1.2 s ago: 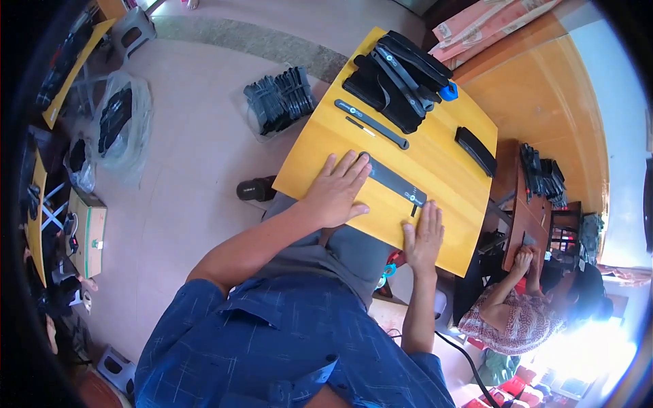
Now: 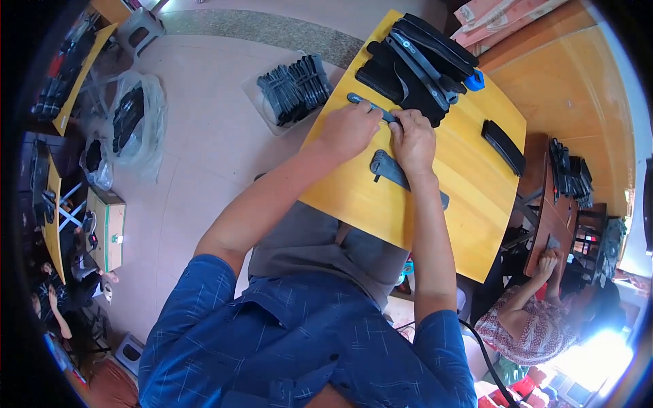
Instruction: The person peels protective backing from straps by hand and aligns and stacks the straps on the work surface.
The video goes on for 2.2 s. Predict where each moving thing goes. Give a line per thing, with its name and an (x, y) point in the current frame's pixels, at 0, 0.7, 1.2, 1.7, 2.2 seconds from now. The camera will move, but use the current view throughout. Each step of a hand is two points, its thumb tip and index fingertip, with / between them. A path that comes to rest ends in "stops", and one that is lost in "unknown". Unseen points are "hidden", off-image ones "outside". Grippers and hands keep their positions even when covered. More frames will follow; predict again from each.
narrow gray and black strap: (386, 115) (400, 169) (381, 212) (386, 213) (385, 221)
small metal-tipped pick tool: hidden (338, 139) (330, 185) (341, 200) (349, 208)
left hand: (375, 127)/(375, 118) (331, 144)/(328, 141) (324, 190)/(331, 187) (338, 203)/(335, 201) (345, 214)/(343, 211)
right hand: (394, 124)/(395, 114) (411, 181)/(410, 173) (381, 211)/(391, 197) (367, 209)/(372, 205) (365, 213)/(370, 210)

